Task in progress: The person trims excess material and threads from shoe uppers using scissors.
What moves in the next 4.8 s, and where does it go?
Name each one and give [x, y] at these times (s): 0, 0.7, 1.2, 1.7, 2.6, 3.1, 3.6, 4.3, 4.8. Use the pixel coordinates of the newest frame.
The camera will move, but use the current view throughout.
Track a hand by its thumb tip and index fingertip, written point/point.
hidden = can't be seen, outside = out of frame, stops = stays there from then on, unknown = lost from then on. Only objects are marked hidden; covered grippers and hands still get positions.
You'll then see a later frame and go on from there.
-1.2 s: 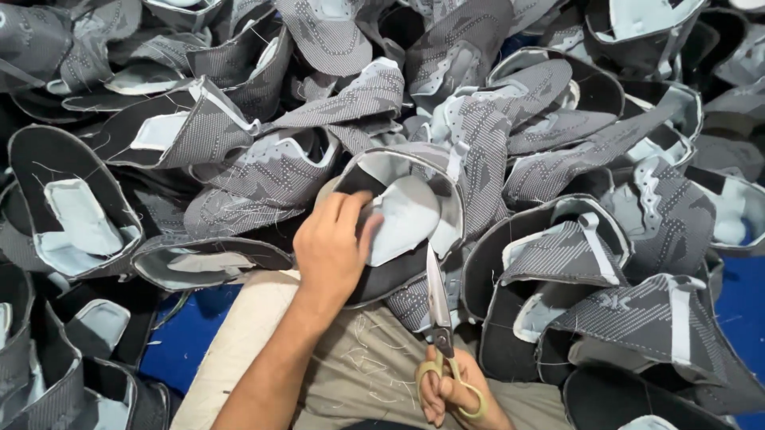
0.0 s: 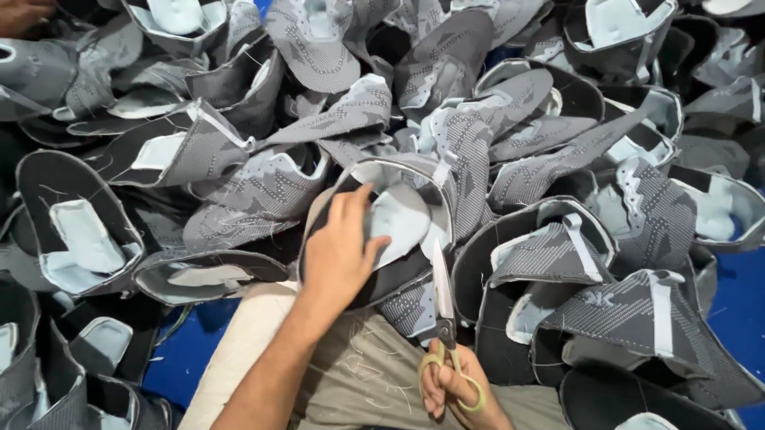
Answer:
yellow-handled scissors: [446, 330] [425, 348] [465, 318] [459, 281] [471, 331] [453, 333] [398, 298] [411, 297] [385, 286]
gray knit shoe upper with pale tongue: [382, 229] [370, 229] [351, 227] outside hidden hidden hidden hidden hidden
gray knit shoe upper with pale tongue: [463, 149] [463, 149] [463, 149] [463, 149] [463, 149] [397, 146] [303, 168] [357, 199] [323, 180]
left hand: [379, 230]/[370, 198] [323, 283]/[320, 261] [330, 233]/[294, 194] [47, 343]/[19, 332] [447, 282]/[420, 225] [333, 190]/[330, 181] [281, 233]/[272, 202] [310, 258]/[311, 231] [275, 251]/[284, 232]
right hand: [442, 369]/[434, 371] [408, 381]/[412, 373] [444, 349]/[449, 346] [446, 305]/[447, 321] [441, 346]/[443, 347] [433, 358]/[438, 358] [448, 313]/[392, 350] [434, 316]/[403, 339] [423, 292]/[388, 333]

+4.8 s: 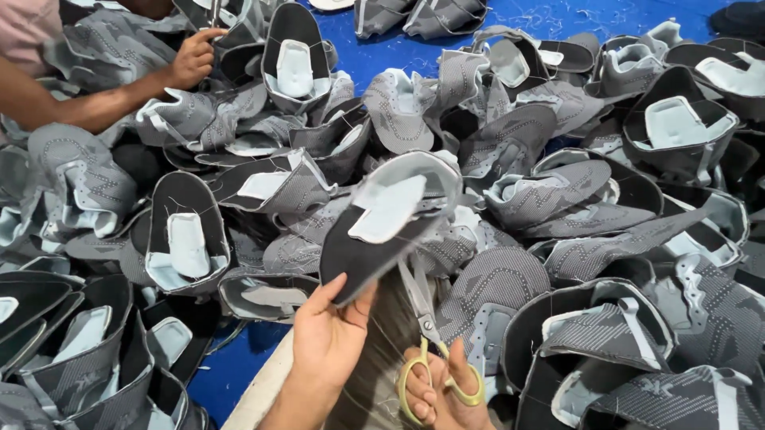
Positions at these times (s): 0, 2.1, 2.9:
yellow-handled scissors: [429, 327] hidden [455, 411]
gray knit shoe upper with pale tongue: [388, 221] [424, 262] [449, 282]
left hand: [336, 278]/[346, 263] [391, 345]/[398, 311] [416, 295]/[415, 286]

